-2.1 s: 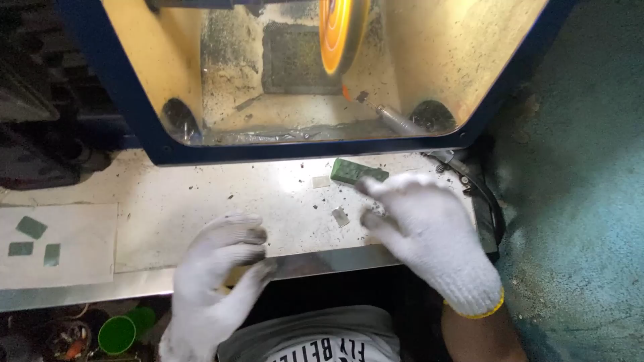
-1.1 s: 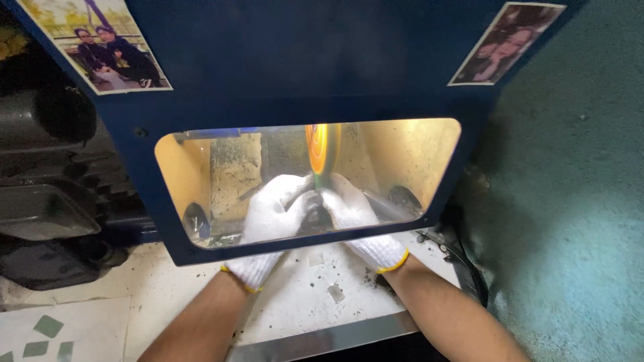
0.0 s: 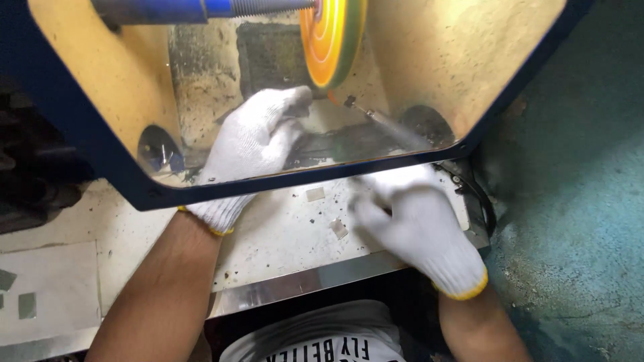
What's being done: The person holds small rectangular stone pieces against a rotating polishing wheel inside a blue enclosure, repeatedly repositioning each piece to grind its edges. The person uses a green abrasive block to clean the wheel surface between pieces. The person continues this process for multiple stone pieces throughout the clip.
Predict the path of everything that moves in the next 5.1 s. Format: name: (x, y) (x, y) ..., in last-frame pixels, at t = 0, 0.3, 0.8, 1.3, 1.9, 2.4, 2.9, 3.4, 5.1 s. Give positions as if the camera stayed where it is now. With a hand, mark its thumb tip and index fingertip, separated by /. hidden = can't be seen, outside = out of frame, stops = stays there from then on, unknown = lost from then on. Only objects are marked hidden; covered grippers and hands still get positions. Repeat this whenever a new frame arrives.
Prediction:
green abrasive block: hidden hidden hidden (386, 213) (368, 229) stops
small gray rectangular stone piece: (338, 228) (338, 228) (338, 228) (338, 228) (338, 228) (333, 192) (326, 149) (318, 100) hidden
left hand: (303, 123)/(307, 98) (309, 143)/(305, 149) (331, 171)/(327, 142) (351, 206)/(362, 172) (341, 159)/(338, 128) (333, 152)/(330, 137) (321, 132)/(325, 116) (312, 104)/(318, 95) (331, 123)/(326, 98)
right hand: (350, 197)/(379, 214) (341, 236)/(335, 219) (381, 182)/(377, 141) (390, 230)/(406, 218) (376, 207)/(382, 187) (358, 143)/(368, 140) (338, 127)/(340, 118) (326, 101)/(324, 90) (329, 64)/(321, 95)

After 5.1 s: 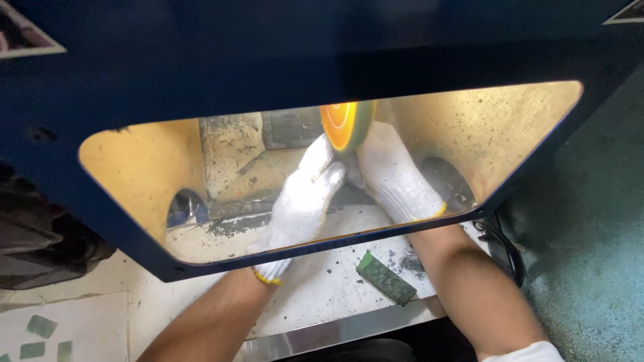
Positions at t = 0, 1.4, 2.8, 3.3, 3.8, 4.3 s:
small gray rectangular stone piece: hidden hidden hidden hidden (330, 172) (334, 158)
left hand: (346, 175)/(341, 148) (344, 171)/(324, 130) (342, 164)/(334, 141) (337, 165)/(330, 143) (320, 171)/(324, 159) (329, 173)/(328, 158)
right hand: (343, 115)/(336, 143) (322, 153)/(322, 160) (351, 127)/(340, 152) (354, 160)/(340, 165) (317, 164)/(321, 153) (334, 153)/(333, 159)

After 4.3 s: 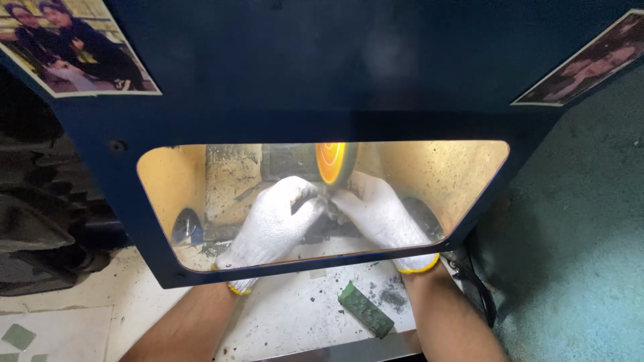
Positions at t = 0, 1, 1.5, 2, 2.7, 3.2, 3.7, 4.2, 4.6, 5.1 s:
small gray rectangular stone piece: (325, 193) hidden hidden (329, 197) (325, 186) (328, 200) (328, 193) (330, 193) (325, 183) (323, 179)
left hand: (320, 205)/(320, 193) (321, 177)/(321, 171) (328, 179)/(331, 171) (325, 193)/(333, 186) (316, 179)/(323, 170) (317, 200)/(327, 197) (320, 192)/(322, 200) (320, 202)/(324, 195) (320, 187)/(322, 184) (321, 190)/(322, 194)
right hand: (325, 188)/(324, 195) (321, 183)/(323, 176) (325, 188)/(323, 181) (315, 212)/(318, 201) (324, 185)/(326, 169) (318, 213)/(319, 201) (315, 197)/(319, 192) (328, 195)/(331, 188) (312, 192)/(320, 184) (319, 194)/(320, 186)

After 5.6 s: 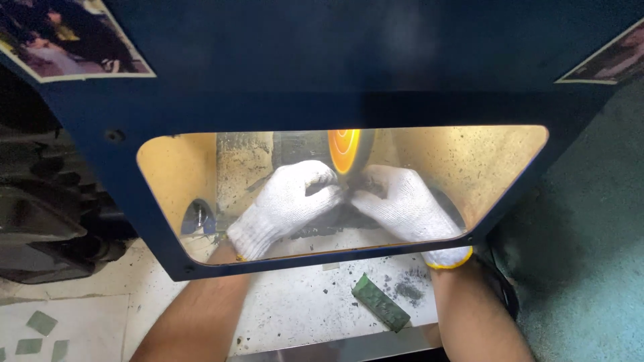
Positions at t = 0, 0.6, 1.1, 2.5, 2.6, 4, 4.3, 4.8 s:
small gray rectangular stone piece: (344, 185) (342, 178) hidden hidden hidden (340, 237) (340, 238) (336, 182)
left hand: (339, 190)/(339, 185) (334, 173)/(332, 167) (336, 169)/(330, 169) (325, 186)/(328, 171) (331, 183)/(334, 167) (331, 237)/(342, 239) (337, 238)/(346, 215) (342, 194)/(331, 179)
right hand: (342, 191)/(346, 185) (352, 177)/(339, 171) (346, 167)/(334, 187) (368, 171)/(353, 183) (362, 169)/(348, 181) (353, 198)/(368, 198) (375, 208)/(397, 193) (328, 194)/(326, 183)

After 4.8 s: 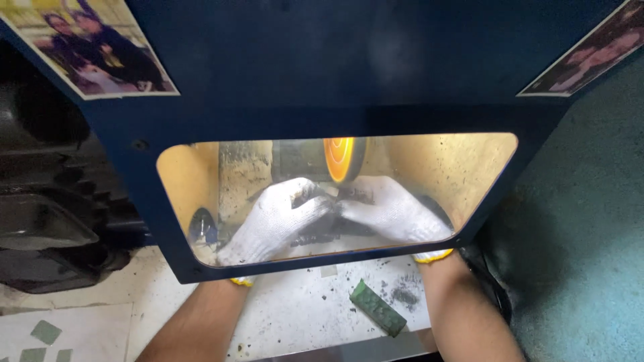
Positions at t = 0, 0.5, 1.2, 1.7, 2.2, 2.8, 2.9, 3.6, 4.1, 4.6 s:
small gray rectangular stone piece: (331, 192) (335, 192) hidden hidden hidden hidden hidden (339, 195) (346, 208) (340, 199)
left hand: (337, 203)/(327, 190) (332, 207)/(327, 196) (336, 183)/(322, 172) (328, 178)/(310, 165) (331, 190)/(336, 184) (331, 187)/(336, 191) (331, 191)/(336, 188) (343, 208)/(344, 192) (342, 214)/(342, 199) (336, 201)/(335, 198)
right hand: (323, 203)/(322, 193) (326, 198)/(330, 192) (349, 175)/(332, 182) (327, 171)/(317, 192) (343, 168)/(330, 187) (344, 171)/(330, 190) (346, 172)/(331, 192) (372, 184)/(362, 204) (341, 191)/(341, 208) (338, 200)/(339, 211)

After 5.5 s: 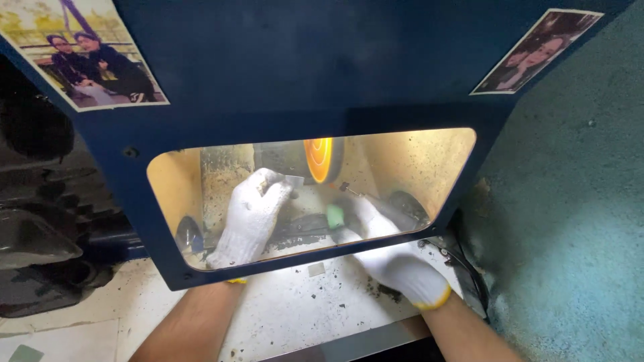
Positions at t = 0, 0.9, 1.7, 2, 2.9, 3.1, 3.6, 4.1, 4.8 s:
green abrasive block: (336, 218) (326, 217) (336, 256) stops
small gray rectangular stone piece: (294, 182) (291, 178) (309, 193) (317, 193) (321, 189) (320, 189) hidden hidden hidden
left hand: (286, 186)/(293, 189) (285, 179)/(288, 183) (304, 202)/(306, 199) (314, 198)/(313, 190) (315, 193)/(316, 189) (312, 190)/(312, 181) (310, 184)/(314, 180) (301, 195)/(307, 176) (317, 195)/(316, 182)
right hand: (337, 227)/(335, 198) (322, 200)/(318, 194) (316, 207)/(322, 191) (313, 214)/(317, 205) (314, 195)/(313, 189) (318, 189)/(317, 182) (319, 188)/(321, 176) (315, 186)/(317, 177) (312, 190)/(315, 182)

